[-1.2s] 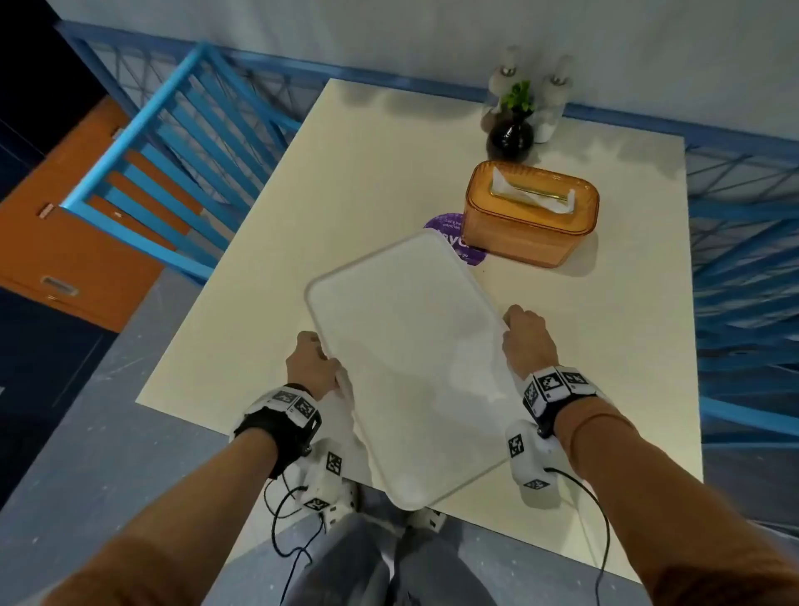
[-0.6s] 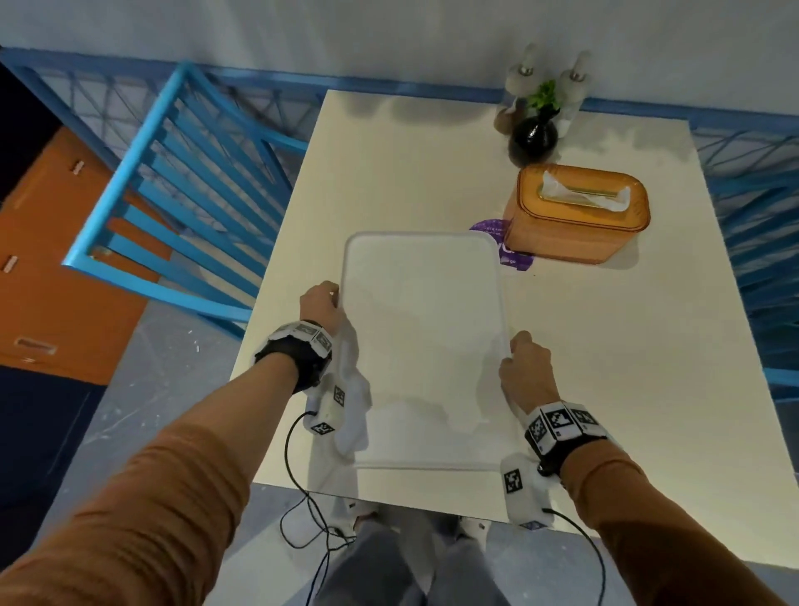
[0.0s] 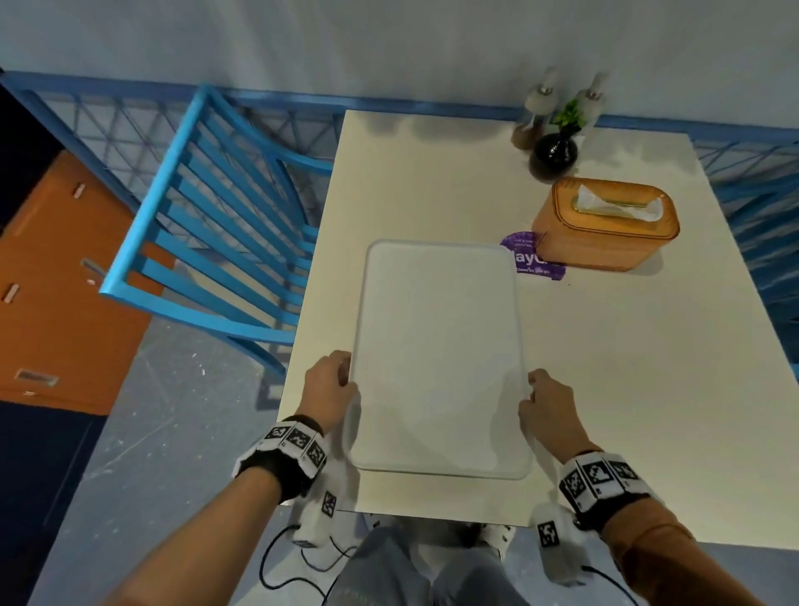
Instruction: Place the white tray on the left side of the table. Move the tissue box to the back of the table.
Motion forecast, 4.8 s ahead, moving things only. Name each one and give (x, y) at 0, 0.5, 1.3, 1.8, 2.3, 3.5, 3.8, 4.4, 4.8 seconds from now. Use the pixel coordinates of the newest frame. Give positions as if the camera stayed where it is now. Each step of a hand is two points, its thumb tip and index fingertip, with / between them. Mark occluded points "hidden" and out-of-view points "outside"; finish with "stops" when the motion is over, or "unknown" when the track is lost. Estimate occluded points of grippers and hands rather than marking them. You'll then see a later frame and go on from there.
white rectangular tray: (439, 354) (399, 297) (399, 277) (402, 270) stops
orange tissue box: (607, 224) (607, 224) (607, 224) (607, 224) (607, 224) (593, 230) (511, 170) (404, 129) (400, 126)
left hand: (348, 385)/(352, 365) (313, 317)/(316, 311) (312, 294)/(315, 288) (385, 254)/(377, 231) (526, 229)/(518, 225) (554, 216)/(540, 226) (467, 153)/(460, 169) (371, 116)/(365, 121) (366, 122)/(358, 116)
right hand: (532, 404)/(529, 391) (478, 336)/(478, 325) (477, 317)/(478, 306) (555, 288)/(550, 278) (698, 253)/(685, 253) (661, 221)/(641, 220) (573, 164)/(555, 165) (443, 121)/(438, 117) (436, 127)/(437, 115)

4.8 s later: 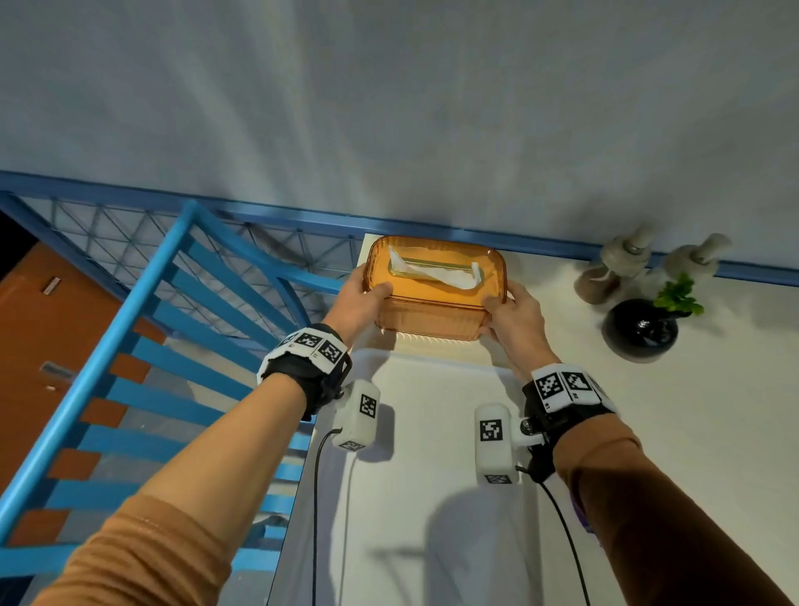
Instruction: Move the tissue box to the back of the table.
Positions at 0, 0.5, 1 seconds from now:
orange tissue box: (436, 286) (435, 259) (433, 248)
left hand: (390, 284)/(380, 267) (394, 252)/(379, 224) (396, 240)/(380, 213)
right hand: (486, 298)/(487, 278) (480, 263)/(487, 236) (477, 250)/(476, 233)

